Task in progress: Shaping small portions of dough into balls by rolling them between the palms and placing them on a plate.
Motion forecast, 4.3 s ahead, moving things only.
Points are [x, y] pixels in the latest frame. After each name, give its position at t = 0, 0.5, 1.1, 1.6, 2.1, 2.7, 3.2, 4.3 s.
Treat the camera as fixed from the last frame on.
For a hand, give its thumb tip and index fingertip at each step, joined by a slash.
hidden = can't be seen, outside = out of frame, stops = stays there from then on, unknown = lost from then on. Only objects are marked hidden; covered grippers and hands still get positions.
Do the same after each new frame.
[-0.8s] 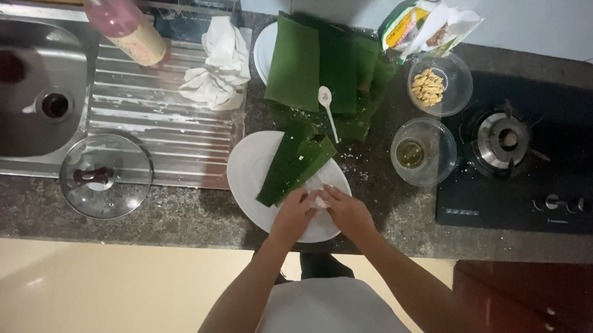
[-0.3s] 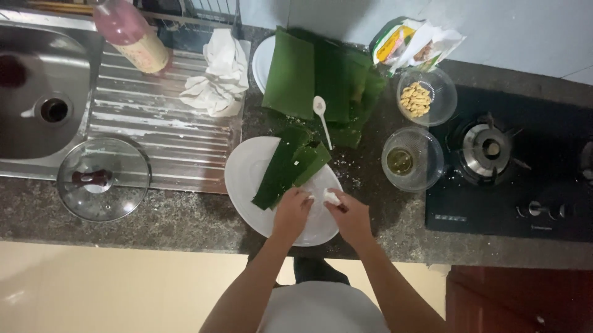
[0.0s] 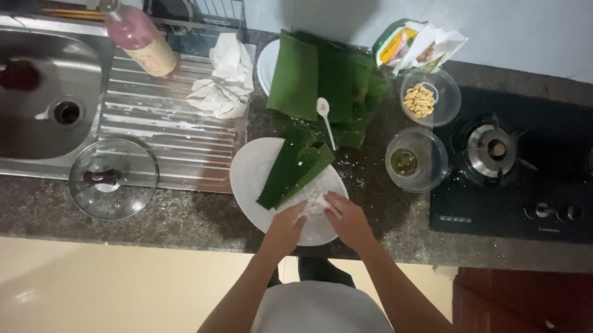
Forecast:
small piece of white dough: [322, 203] [322, 198] [323, 194] [320, 213] [308, 213] hidden hidden hidden
left hand: [306, 216]/[306, 202] [294, 211]/[294, 205] [286, 203]/[292, 201] [308, 187]/[321, 197] [294, 189]/[305, 206] [335, 204]/[333, 188] [341, 201]/[328, 179] [315, 185]/[317, 209]
right hand: [326, 209]/[324, 197] [312, 215]/[303, 202] [322, 202]/[326, 191] [319, 217]/[318, 207] [327, 207]/[325, 197] [335, 196]/[330, 188] [336, 195]/[330, 195] [352, 200]/[335, 190]

